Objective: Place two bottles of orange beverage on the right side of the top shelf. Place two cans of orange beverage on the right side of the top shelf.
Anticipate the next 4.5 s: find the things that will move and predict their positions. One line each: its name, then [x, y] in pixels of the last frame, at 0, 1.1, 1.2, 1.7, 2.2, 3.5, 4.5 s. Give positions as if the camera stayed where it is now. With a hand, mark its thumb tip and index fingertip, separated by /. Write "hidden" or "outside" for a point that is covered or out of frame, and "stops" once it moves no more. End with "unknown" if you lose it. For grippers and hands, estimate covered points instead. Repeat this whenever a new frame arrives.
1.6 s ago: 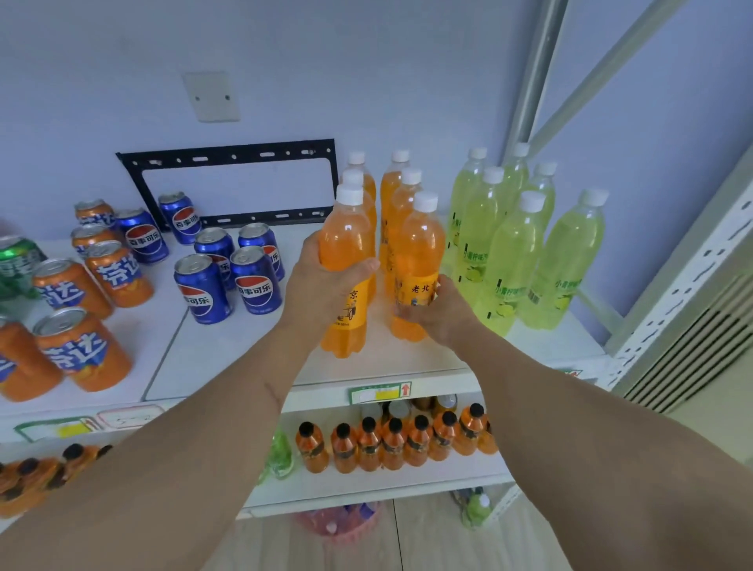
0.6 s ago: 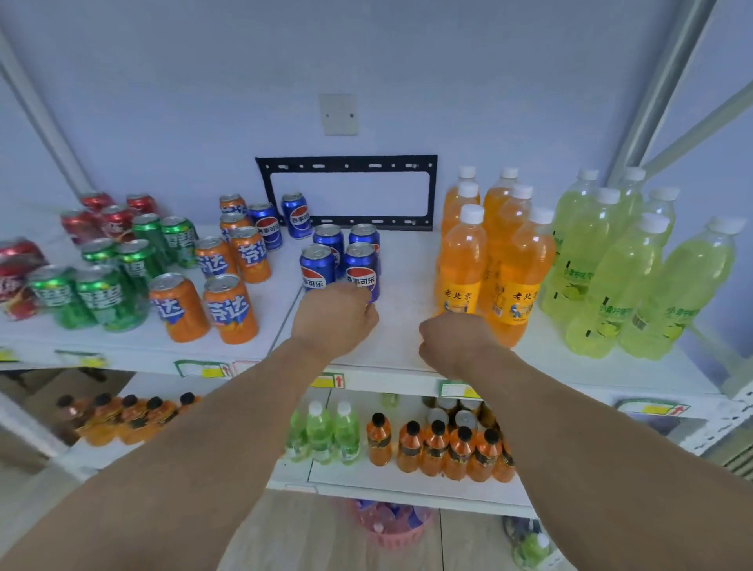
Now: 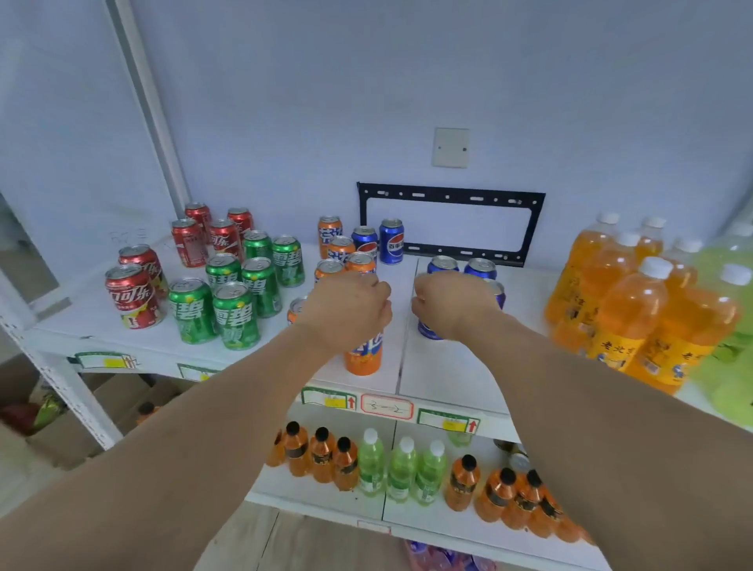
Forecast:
orange Fanta can: [328, 273] [331, 290] [330, 290] [326, 288] [327, 290] [324, 296] [324, 296]
orange Fanta can: [361, 264] [364, 278] [366, 276] [368, 291] stops
left hand: [390, 294]/[374, 295] [339, 295]/[337, 269] [335, 298]/[335, 271] [328, 302]/[332, 273] [329, 307]/[339, 277] [369, 230]/[363, 225] [379, 247]/[371, 231]
right hand: [418, 291]/[428, 294] [357, 283]/[365, 258] [360, 279]/[369, 255] [363, 293]/[377, 267] [361, 304]/[376, 277] [391, 235]/[402, 220] [395, 232]/[407, 221]

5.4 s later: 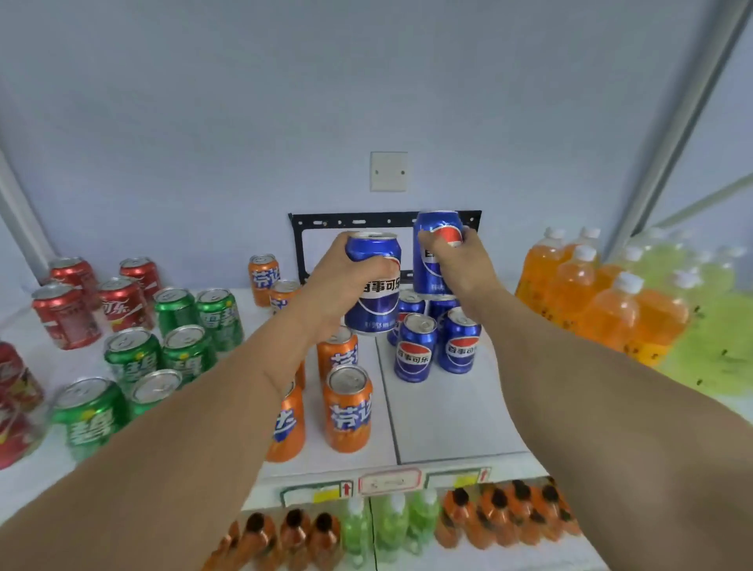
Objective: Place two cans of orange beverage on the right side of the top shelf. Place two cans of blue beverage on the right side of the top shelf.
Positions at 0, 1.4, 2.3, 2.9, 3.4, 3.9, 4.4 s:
blue Pepsi can: [373, 283] [432, 420] [433, 386] [424, 397] stops
blue Pepsi can: [438, 253] [491, 380] [492, 381] hidden hidden hidden hidden
left hand: [396, 268]/[380, 245] [460, 412]/[429, 373] [464, 394]/[436, 353] [431, 366]/[412, 356] [294, 334]/[280, 331] [266, 275]/[260, 271] [271, 269]/[269, 256]
right hand: [419, 234]/[445, 229] [467, 391]/[483, 354] [500, 435]/[503, 434] [467, 381]/[462, 372] [335, 312]/[344, 311] [295, 284]/[312, 265] [271, 313]/[290, 292]

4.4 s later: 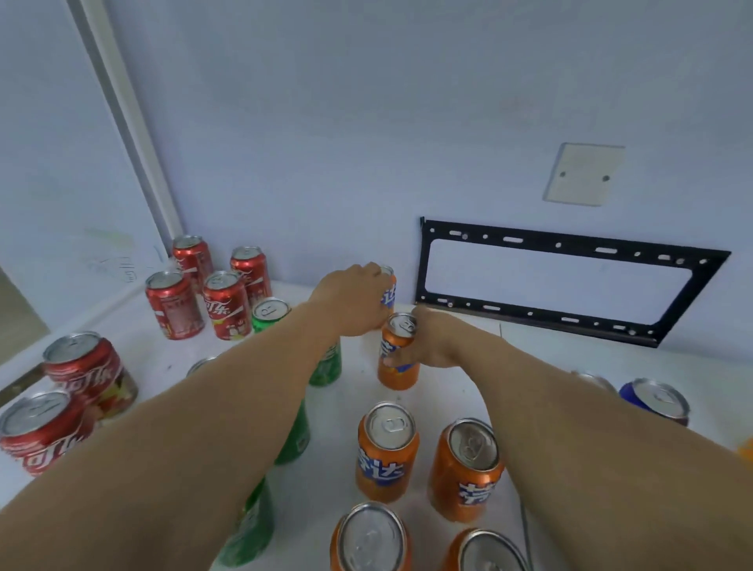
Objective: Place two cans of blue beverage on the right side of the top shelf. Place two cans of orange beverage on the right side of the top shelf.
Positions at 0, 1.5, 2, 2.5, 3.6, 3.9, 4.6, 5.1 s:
orange Fanta can: [399, 352] [464, 344] [476, 376] [464, 374] stops
orange Fanta can: [385, 290] [403, 288] [398, 304] [392, 317] [410, 357] stops
left hand: [388, 300]/[389, 278] [423, 281]/[402, 253] [423, 301]/[403, 266] [418, 318]/[399, 279] [428, 375]/[415, 336] [424, 366]/[406, 321] [324, 369]/[308, 357] outside
right hand: [380, 364]/[405, 329] [456, 346]/[465, 311] [465, 387]/[465, 351] [459, 397]/[450, 355] [482, 395]/[477, 380] [488, 395]/[482, 375] [437, 375]/[438, 361] [193, 543]/[230, 516]

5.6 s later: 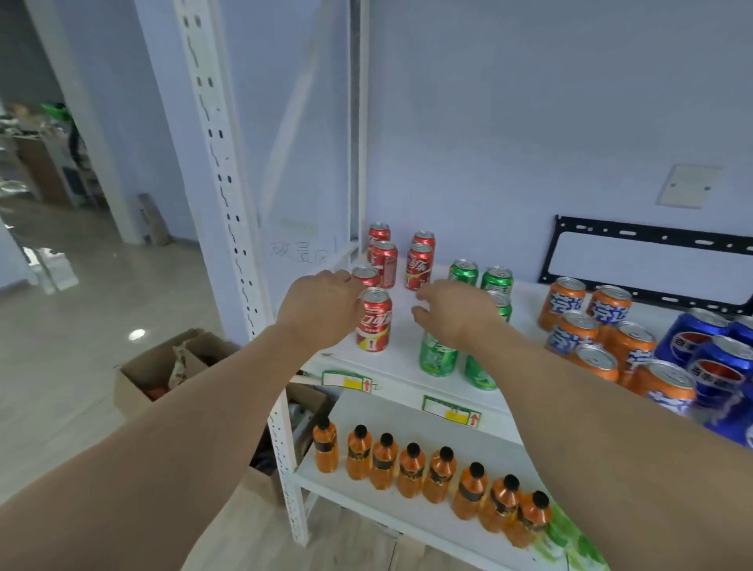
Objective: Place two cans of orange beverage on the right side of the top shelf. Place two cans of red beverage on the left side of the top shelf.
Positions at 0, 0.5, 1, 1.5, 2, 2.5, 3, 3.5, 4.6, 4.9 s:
red Coca-Cola can: [373, 320] [373, 320] [376, 318] [384, 321] [386, 320] [387, 325] [382, 330] stops
red Coca-Cola can: [366, 278] [366, 278] [365, 296] [365, 295] [354, 299] [343, 295] [344, 304] [336, 307] [340, 316] [340, 316]
left hand: [363, 289]/[352, 288] [349, 267]/[344, 262] [373, 262]/[359, 255] [374, 308]/[369, 279] [362, 312]/[356, 287] [356, 307]/[347, 281] [356, 318]/[346, 291] [344, 323]/[337, 293] [337, 279]/[334, 268] [355, 255]/[357, 253]
right hand: [414, 301]/[421, 294] [361, 303]/[394, 276] [349, 318]/[392, 300] [364, 324]/[396, 305] [362, 324]/[399, 308] [363, 332]/[399, 313] [358, 338]/[394, 320] [355, 339]/[395, 325] [378, 304]/[391, 317] [391, 267]/[405, 273]

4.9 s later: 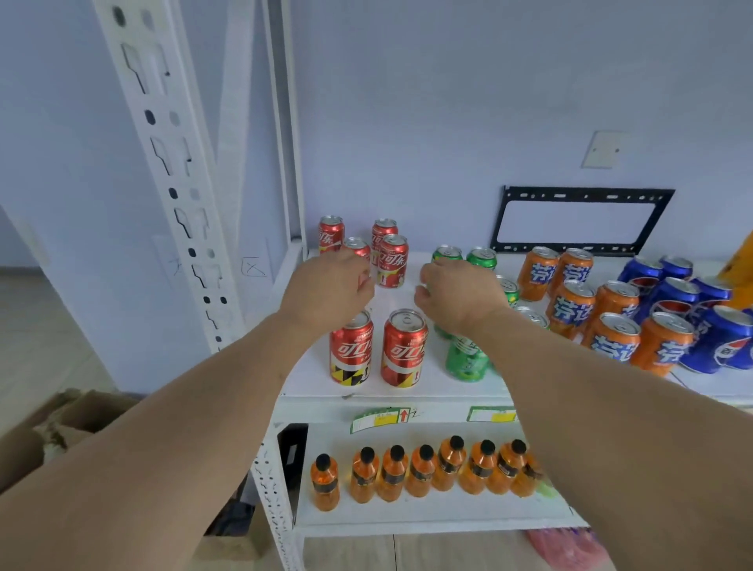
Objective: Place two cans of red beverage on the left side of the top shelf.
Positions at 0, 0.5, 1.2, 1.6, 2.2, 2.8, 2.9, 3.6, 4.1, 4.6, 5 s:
red Coca-Cola can: [355, 251] [355, 251] [355, 262] [346, 263] [344, 274] [355, 296] [352, 296] stops
red Coca-Cola can: [392, 261] [392, 261] [391, 261] [396, 260] [407, 274] [410, 283] [410, 284] [391, 295] stops
left hand: [371, 272]/[365, 266] [363, 256]/[350, 241] [372, 269]/[361, 247] [366, 264]/[350, 243] [366, 266]/[341, 245] [376, 299]/[348, 272] [371, 301]/[345, 273] [361, 255]/[352, 255] [362, 248]/[357, 248] [360, 228]/[352, 236] [338, 234]/[316, 217]
right hand: [419, 278]/[430, 281] [389, 254]/[407, 226] [380, 262]/[399, 243] [387, 262]/[397, 238] [399, 278]/[406, 245] [403, 289]/[406, 254] [403, 290]/[406, 256] [391, 304]/[388, 267] [392, 308]/[386, 271] [389, 246]/[392, 236] [374, 237]/[392, 213]

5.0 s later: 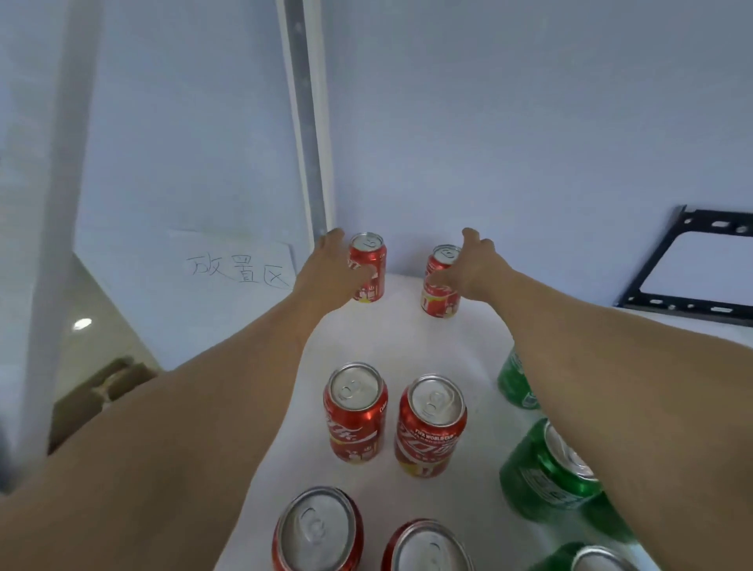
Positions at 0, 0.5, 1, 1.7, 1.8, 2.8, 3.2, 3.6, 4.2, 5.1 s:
red Coca-Cola can: [366, 267] [368, 269] [377, 273] [371, 287] [367, 287] [363, 301] [381, 321] [381, 324] [369, 342] [369, 342]
red Coca-Cola can: [442, 281] [443, 283] [456, 297] [465, 330] [459, 333] [437, 338] stops
left hand: [370, 269]/[343, 236] [391, 276]/[367, 250] [401, 272]/[374, 242] [399, 286]/[367, 249] [397, 284]/[364, 248] [393, 305]/[360, 260] [402, 340]/[376, 289] [401, 340]/[369, 280] [314, 540]/[311, 478] outside/[307, 456]
right hand: [428, 277]/[465, 236] [425, 279]/[458, 255] [439, 281]/[463, 253] [448, 321]/[470, 279] [443, 326]/[463, 281] [441, 288]/[448, 272] [447, 315]/[454, 301] [452, 313]/[458, 298] outside/[460, 477] outside/[470, 488]

